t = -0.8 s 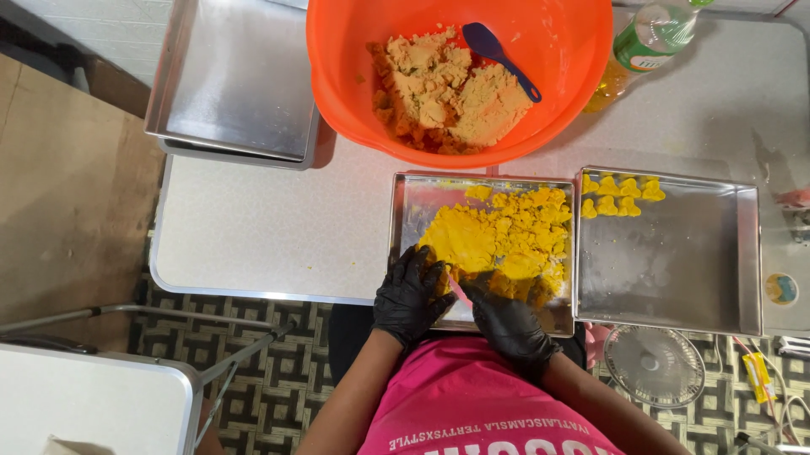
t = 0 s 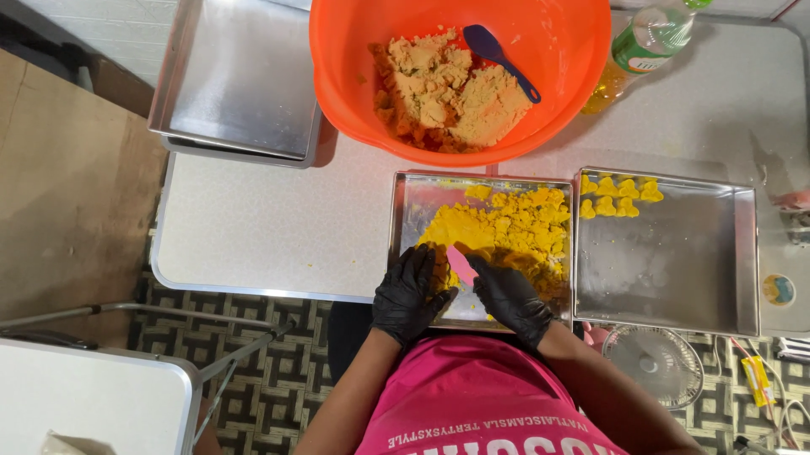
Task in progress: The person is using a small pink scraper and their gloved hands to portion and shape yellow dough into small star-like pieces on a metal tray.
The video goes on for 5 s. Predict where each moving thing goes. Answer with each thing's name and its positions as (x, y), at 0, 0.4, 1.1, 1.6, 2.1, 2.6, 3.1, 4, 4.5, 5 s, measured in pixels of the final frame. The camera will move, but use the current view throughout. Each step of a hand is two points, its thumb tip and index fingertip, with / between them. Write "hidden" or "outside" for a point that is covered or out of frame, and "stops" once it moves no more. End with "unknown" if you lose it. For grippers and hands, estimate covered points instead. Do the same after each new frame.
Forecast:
small pink scraper: (461, 265) (460, 269) (471, 263) (479, 258) (482, 246) (463, 237) (461, 294) (463, 296) (463, 290) (459, 279)
left hand: (447, 292)/(436, 250) (446, 295)/(432, 249) (445, 277)/(437, 267) (453, 285)/(445, 272) (448, 276)/(441, 261) (436, 274)/(432, 255) (451, 277)/(431, 232) (451, 279)/(441, 244) (454, 281)/(445, 245) (446, 289)/(435, 239)
right hand: (477, 284)/(471, 267) (476, 281)/(466, 265) (487, 281)/(473, 249) (498, 279)/(488, 256) (499, 268)/(504, 245) (483, 244)/(475, 223) (496, 286)/(473, 271) (499, 281)/(475, 270) (501, 287)/(476, 269) (496, 277)/(471, 259)

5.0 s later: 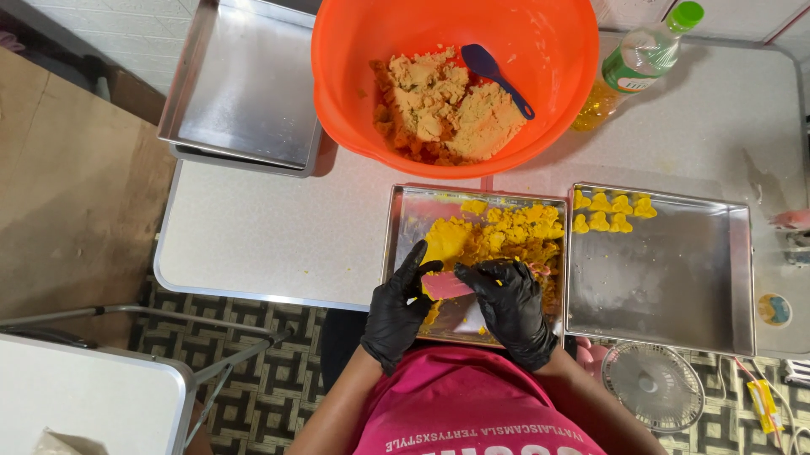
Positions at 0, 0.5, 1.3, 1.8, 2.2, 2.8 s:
small pink scraper: (447, 286) (455, 234) (442, 280) (436, 262) (460, 240) (430, 289)
small cookie cutter with yellow dough: (425, 282) (425, 283) (430, 263) (422, 261) (409, 265) (409, 266)
left hand: (434, 295)/(424, 245) (438, 296)/(432, 257) (424, 267)/(420, 244) (418, 270)/(409, 246) (414, 270)/(407, 245) (413, 278)/(395, 238)
right hand: (483, 284)/(459, 267) (461, 246)/(458, 218) (460, 295)/(444, 272) (459, 284)/(444, 260) (467, 259)/(469, 226) (447, 302)/(438, 281)

